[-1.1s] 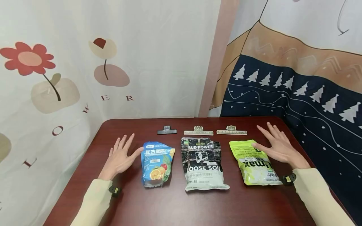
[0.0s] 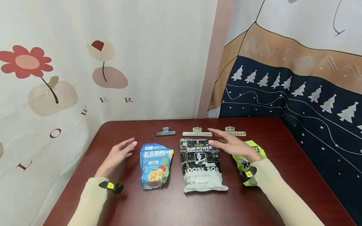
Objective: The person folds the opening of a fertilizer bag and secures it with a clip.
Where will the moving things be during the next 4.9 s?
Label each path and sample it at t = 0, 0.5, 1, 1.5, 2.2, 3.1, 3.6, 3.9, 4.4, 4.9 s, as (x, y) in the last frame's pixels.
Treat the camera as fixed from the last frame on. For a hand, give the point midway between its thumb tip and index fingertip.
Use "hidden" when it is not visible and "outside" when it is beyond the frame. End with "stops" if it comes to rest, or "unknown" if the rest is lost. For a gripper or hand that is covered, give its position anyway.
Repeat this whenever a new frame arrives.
blue fertilizer bag: (156, 166) (156, 166) (156, 166) (156, 166) (155, 167) (155, 164) (156, 160) (155, 158) (154, 154) (156, 155)
left hand: (129, 141) (129, 142) (132, 146) (135, 149) (137, 154) (137, 150) (136, 145) (134, 142) (131, 140) (131, 143)
right hand: (204, 135) (186, 139) (172, 145) (167, 149) (167, 151) (166, 150) (167, 144) (166, 142) (165, 140) (166, 144)

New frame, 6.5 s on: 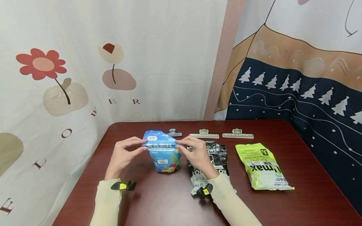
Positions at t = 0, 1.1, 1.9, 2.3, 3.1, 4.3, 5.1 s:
left hand: (141, 145) (146, 147) (157, 148) (155, 148) (153, 148) (146, 149) (142, 149)
right hand: (170, 145) (170, 148) (159, 147) (159, 148) (162, 148) (169, 148) (172, 149)

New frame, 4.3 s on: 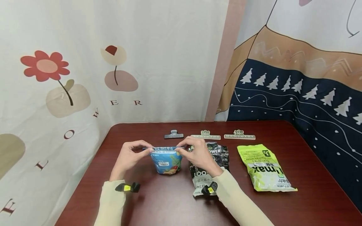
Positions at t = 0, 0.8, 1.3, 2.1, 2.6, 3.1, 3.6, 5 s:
left hand: (147, 150) (144, 150) (145, 150) (145, 143) (155, 136) (164, 132) (169, 133) (167, 133)
right hand: (171, 149) (174, 149) (176, 150) stops

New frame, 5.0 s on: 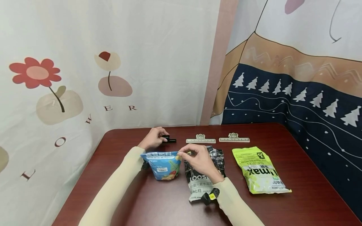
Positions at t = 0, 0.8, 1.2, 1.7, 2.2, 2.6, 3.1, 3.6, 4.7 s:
small black clip: (168, 139) (158, 136) (154, 134) (151, 131) (152, 137) (154, 142) (157, 145) (159, 148) (164, 149)
left hand: (162, 138) (151, 135) (146, 132) (143, 129) (144, 135) (146, 140) (148, 144) (150, 146) (157, 149)

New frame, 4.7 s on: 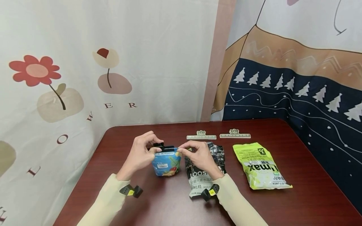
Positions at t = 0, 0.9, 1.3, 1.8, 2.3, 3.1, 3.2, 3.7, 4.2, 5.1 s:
blue fertilizer bag: (166, 163) (166, 164) (164, 164) (164, 163) (164, 164) (159, 168) stops
left hand: (157, 147) (160, 148) (153, 150) (145, 153) (144, 150) (141, 148) (140, 147) (140, 150) (142, 154) (139, 149)
right hand: (173, 150) (172, 150) (169, 151) (168, 152) (169, 151) (165, 147) (165, 147) (163, 149) (165, 153) (164, 150)

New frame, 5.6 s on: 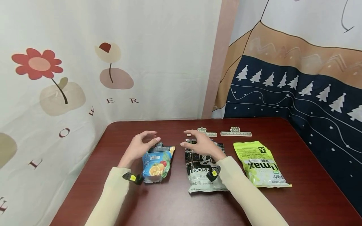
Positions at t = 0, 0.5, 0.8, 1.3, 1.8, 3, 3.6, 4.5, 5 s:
black and white loose soil bag: (206, 166) (206, 166) (206, 166) (207, 165) (207, 165) (205, 157) (206, 153) (206, 150) (206, 149)
left hand: (153, 136) (170, 138) (177, 142) (180, 144) (183, 150) (181, 141) (182, 138) (179, 140) (181, 141)
right hand: (178, 138) (202, 133) (214, 135) (216, 145) (215, 151) (220, 143) (224, 140) (225, 140) (222, 137)

